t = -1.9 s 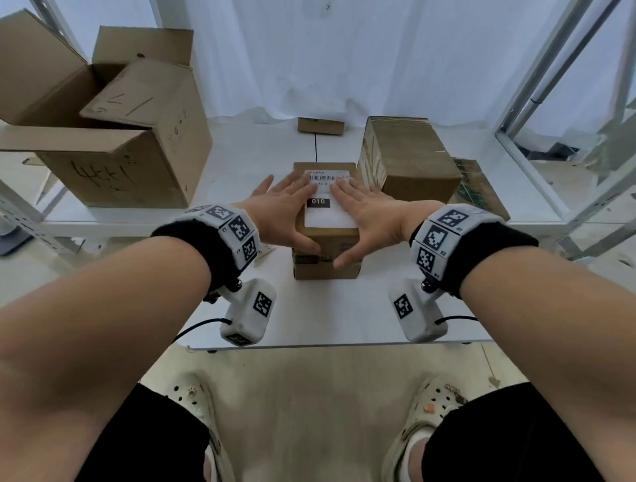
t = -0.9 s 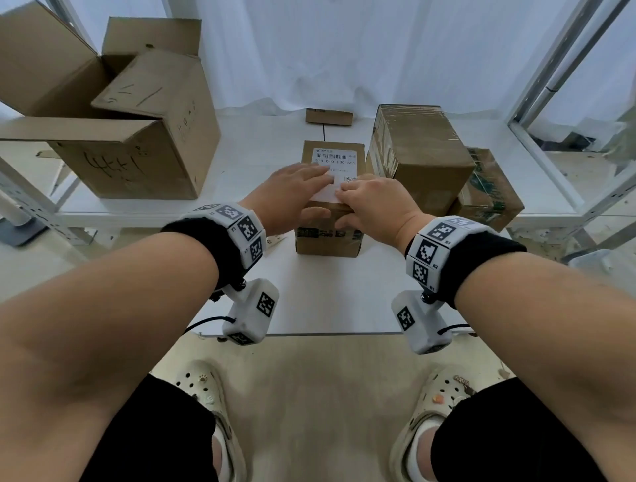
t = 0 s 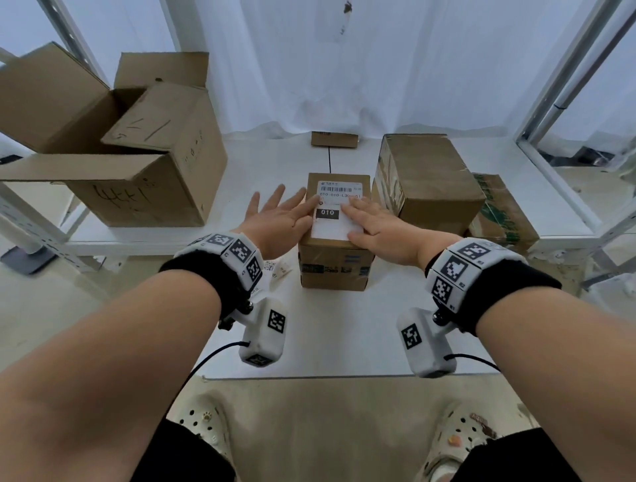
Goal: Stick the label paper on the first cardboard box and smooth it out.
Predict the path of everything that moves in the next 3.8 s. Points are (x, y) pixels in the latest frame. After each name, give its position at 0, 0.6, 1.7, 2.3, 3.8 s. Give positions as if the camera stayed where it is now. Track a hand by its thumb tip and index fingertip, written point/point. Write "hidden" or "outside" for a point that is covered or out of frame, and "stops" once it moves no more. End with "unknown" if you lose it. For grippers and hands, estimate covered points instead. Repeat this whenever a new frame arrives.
small cardboard box with white label: (337, 232) (337, 232) (336, 231) (335, 234) (318, 179)
left hand: (310, 215)/(316, 194) (327, 190)/(330, 176) (328, 204)/(308, 186) (334, 228)/(310, 188) (264, 145)/(286, 159)
right hand: (347, 234)/(342, 204) (355, 212)/(339, 207) (343, 201)/(357, 184) (336, 224)/(363, 186) (303, 208)/(342, 147)

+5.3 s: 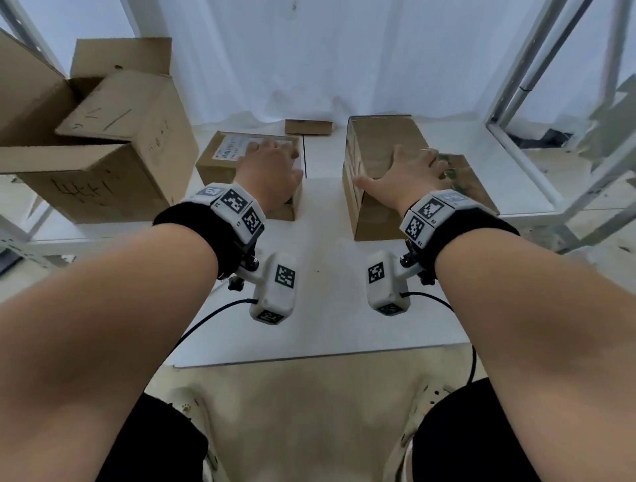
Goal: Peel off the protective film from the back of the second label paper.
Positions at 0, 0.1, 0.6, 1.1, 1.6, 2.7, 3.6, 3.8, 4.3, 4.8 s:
small cardboard box with white label: (243, 171) (243, 168) (212, 161) stops
larger plain taped cardboard box: (388, 176) (384, 178) (337, 219) stops
white printed shipping label: (225, 252) (225, 252) (225, 252) (225, 252) (236, 256) (316, 169) (328, 178) (331, 197) (315, 104) (304, 154)
left hand: (298, 167)/(293, 151) (300, 172)/(296, 156) (253, 195)/(250, 180) (219, 229)/(208, 212) (229, 245)/(207, 252) (297, 155)/(287, 154) (305, 159)/(302, 173) (301, 130)/(306, 143) (288, 93)/(285, 100) (311, 113)/(318, 117)
right hand: (352, 179)/(399, 151) (353, 180)/(396, 151) (291, 229)/(347, 183) (279, 179)/(283, 186) (263, 177)/(262, 186) (340, 138)/(348, 136) (335, 122)/(334, 121) (320, 143)/(316, 141) (333, 111)/(330, 99) (324, 122)/(321, 116)

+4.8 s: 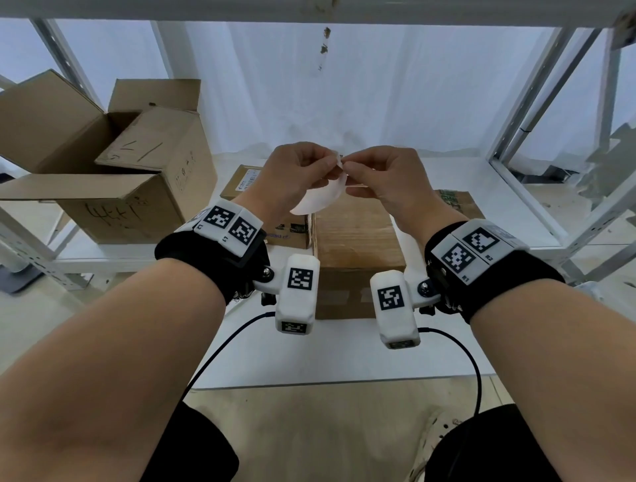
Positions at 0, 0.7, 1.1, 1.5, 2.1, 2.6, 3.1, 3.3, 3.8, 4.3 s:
white printed shipping label: (324, 191) (318, 192) (320, 193) (322, 186) (325, 163) (329, 169) (324, 184) stops
right hand: (345, 166)/(342, 161) (340, 165)/(336, 162) (339, 167)/(337, 165) (338, 164)/(337, 165) (336, 170)/(336, 164) (335, 170)/(335, 166) (338, 169)/(336, 171) stops

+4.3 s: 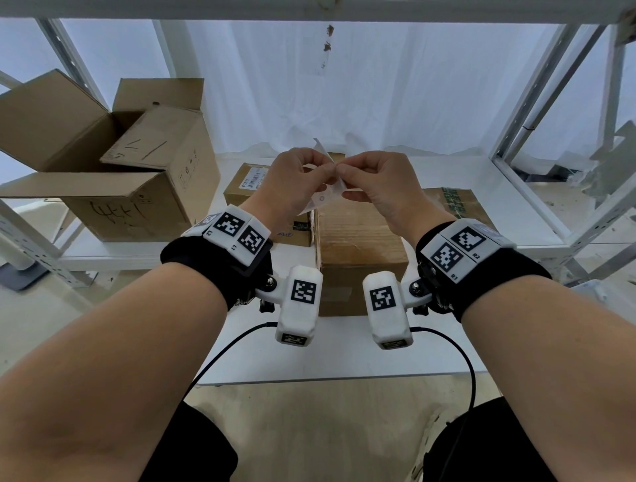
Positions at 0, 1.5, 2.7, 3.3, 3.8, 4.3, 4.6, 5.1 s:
white printed shipping label: (328, 181) (327, 176) (330, 173) (327, 170) (317, 156) (308, 152) (307, 152) (314, 154)
left hand: (335, 161)/(335, 166) (332, 167)/(332, 170) (342, 163)/(340, 172) (333, 165)/(331, 169) (324, 169)/(326, 172) (341, 165)/(337, 170) (338, 167)/(337, 171) (329, 169)/(330, 169)

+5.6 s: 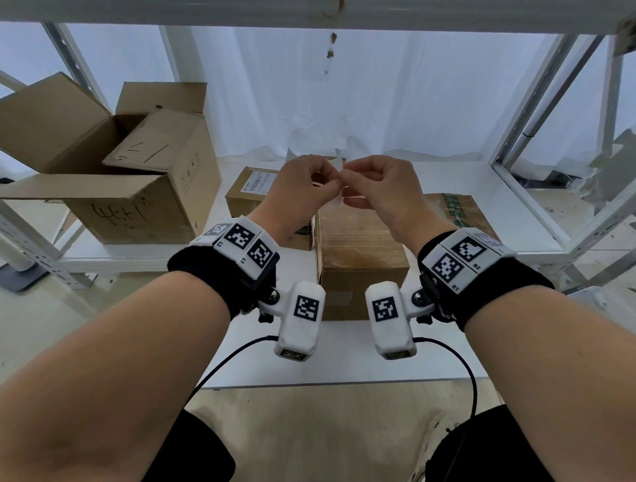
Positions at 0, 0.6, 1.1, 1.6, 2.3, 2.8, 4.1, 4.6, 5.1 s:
white printed shipping label: (333, 172) (331, 171) (332, 171) (342, 198) (333, 194) (328, 177) (336, 164) (346, 173) (353, 176)
white label backing film: hidden hidden hidden hidden hidden hidden (315, 158) (321, 171) (317, 177)
left hand: (341, 178)/(339, 181) (337, 183)/(336, 184) (338, 186)/(338, 187) (345, 188)/(344, 190) (334, 170)/(331, 174) (342, 177)/(339, 179) (315, 163)/(317, 159) (333, 163)/(331, 170) (318, 166)/(316, 174)
right hand: (341, 174)/(343, 170) (340, 179)/(342, 171) (340, 186)/(342, 171) (348, 182)/(348, 180) (344, 180)/(340, 170) (343, 177)/(342, 170) (364, 164)/(360, 163) (369, 163)/(359, 162) (377, 165)/(369, 166)

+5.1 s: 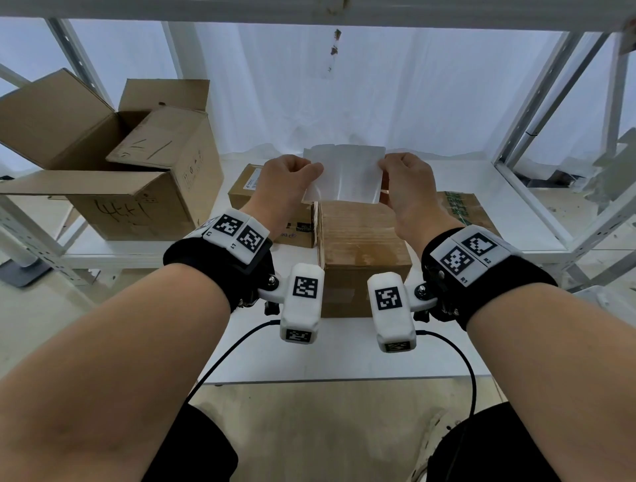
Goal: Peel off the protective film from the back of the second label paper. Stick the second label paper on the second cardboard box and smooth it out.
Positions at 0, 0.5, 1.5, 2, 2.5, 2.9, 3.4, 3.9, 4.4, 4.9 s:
white printed shipping label: (356, 173) (360, 171) (359, 174) (363, 169) (377, 145) (363, 168) (369, 170) (349, 170) (361, 197) (361, 212)
white label backing film: (320, 174) (317, 169) (288, 182) (280, 179) (293, 226) hidden hidden hidden hidden hidden
left hand: (322, 163)/(319, 170) (305, 161)/(308, 164) (278, 179)/(260, 170) (263, 175)/(240, 172) (308, 225)/(294, 210) (315, 160)/(319, 134) (358, 199)/(350, 169) (342, 158)/(336, 160) (350, 184)/(349, 180) (350, 194)/(341, 192)
right hand: (381, 162)/(372, 163) (386, 165)/(382, 161) (397, 161)/(400, 148) (409, 156)/(413, 145) (404, 156)/(392, 148) (391, 162)/(380, 169) (393, 152)/(384, 163) (391, 142)/(394, 147) (376, 176)/(379, 171) (375, 200)/(381, 190)

